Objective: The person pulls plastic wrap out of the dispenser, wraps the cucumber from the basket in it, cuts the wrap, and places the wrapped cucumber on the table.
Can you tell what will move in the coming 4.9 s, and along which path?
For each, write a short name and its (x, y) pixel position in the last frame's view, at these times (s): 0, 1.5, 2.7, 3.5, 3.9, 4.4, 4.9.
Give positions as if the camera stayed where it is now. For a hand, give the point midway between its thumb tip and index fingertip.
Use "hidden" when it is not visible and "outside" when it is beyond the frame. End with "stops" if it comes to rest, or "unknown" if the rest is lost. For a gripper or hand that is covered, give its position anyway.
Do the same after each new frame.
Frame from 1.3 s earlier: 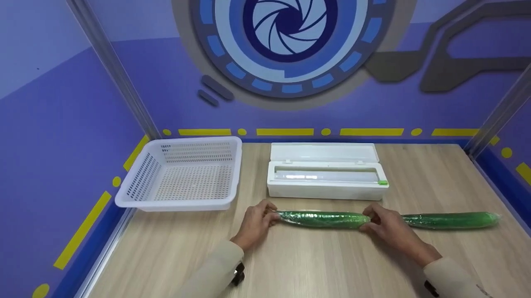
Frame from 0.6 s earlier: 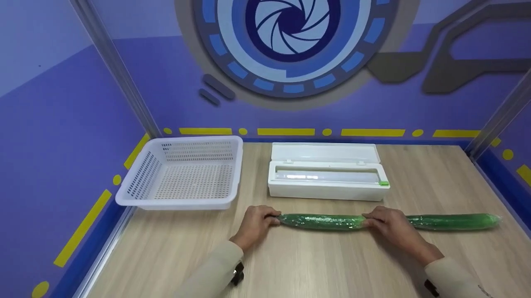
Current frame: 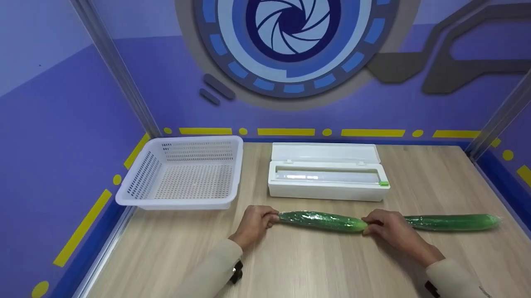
plastic-wrapped green cucumber: (322, 221) (321, 217) (322, 221) (322, 223) (325, 224) (335, 231) (351, 238)
left hand: (282, 219) (282, 218) (283, 217) (283, 220) (285, 220) (294, 228) (309, 236)
right hand: (364, 229) (363, 222) (364, 224) (364, 224) (366, 226) (377, 233) (397, 239)

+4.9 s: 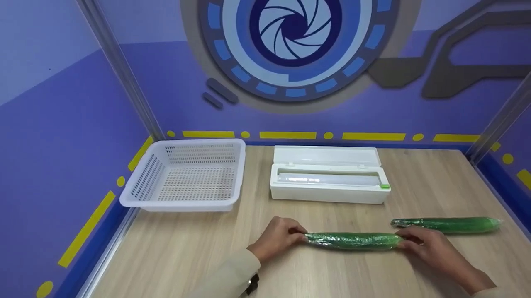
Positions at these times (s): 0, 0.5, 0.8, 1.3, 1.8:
plastic-wrapped green cucumber: (353, 241) (373, 244) (387, 244) (403, 245) (420, 246)
left hand: (310, 238) (330, 242) (341, 243) (358, 246) (374, 246)
right hand: (398, 241) (419, 244) (431, 245) (450, 245) (468, 246)

